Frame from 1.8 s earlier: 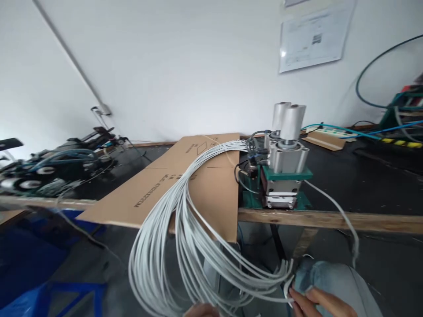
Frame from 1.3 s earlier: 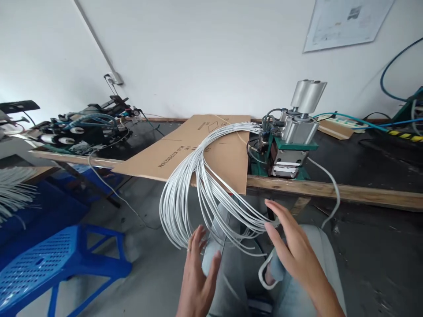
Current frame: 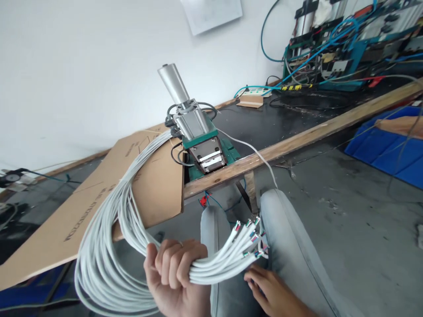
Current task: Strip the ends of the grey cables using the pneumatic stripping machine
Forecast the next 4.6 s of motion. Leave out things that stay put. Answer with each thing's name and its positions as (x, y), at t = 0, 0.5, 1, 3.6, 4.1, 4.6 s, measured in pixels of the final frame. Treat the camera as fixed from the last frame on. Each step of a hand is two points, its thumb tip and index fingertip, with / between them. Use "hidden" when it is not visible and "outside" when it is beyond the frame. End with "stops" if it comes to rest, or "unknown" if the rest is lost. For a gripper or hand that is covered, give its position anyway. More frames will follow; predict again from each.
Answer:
bundle of grey cables: (123, 189) (122, 187) (119, 188) (149, 183) (152, 194) (147, 195)
left hand: (144, 246)/(157, 276) (145, 244)/(158, 276) (149, 244)/(163, 276) (140, 294)/(152, 285) (70, 303)/(73, 297) (133, 278)/(131, 283)
right hand: (251, 282)/(245, 287) (250, 283)/(245, 286) (244, 291)/(241, 289) unknown

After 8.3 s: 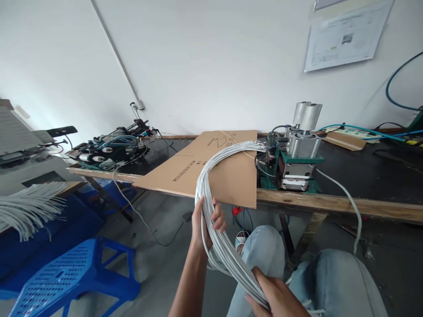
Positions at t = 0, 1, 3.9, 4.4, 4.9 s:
bundle of grey cables: (203, 179) (198, 182) hidden (214, 166) (212, 168)
single grey cable: hidden (228, 285) (316, 237) (288, 230) (288, 231)
left hand: (205, 193)/(215, 203) (232, 263)/(244, 288) unknown

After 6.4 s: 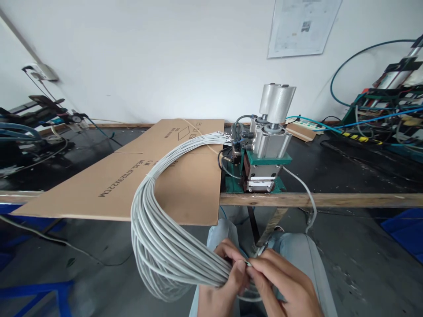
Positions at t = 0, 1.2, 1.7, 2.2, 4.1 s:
bundle of grey cables: (147, 180) (149, 181) (149, 180) (148, 180) (166, 164)
single grey cable: (252, 260) (249, 259) (250, 259) (250, 260) (274, 210)
left hand: (240, 257)/(241, 273) (237, 254)/(239, 269) (240, 254)/(240, 268) (238, 254)/(237, 272) (238, 219)/(248, 215)

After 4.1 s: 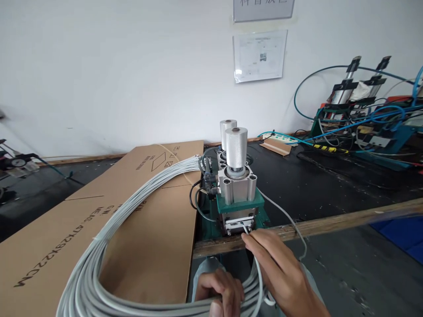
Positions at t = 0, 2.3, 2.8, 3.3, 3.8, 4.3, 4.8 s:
bundle of grey cables: (101, 240) hidden hidden (39, 301) (46, 298) outside (65, 286)
single grey cable: (258, 267) (253, 259) outside outside outside outside hidden
right hand: (255, 257)/(242, 237) (256, 308)/(244, 259) unknown

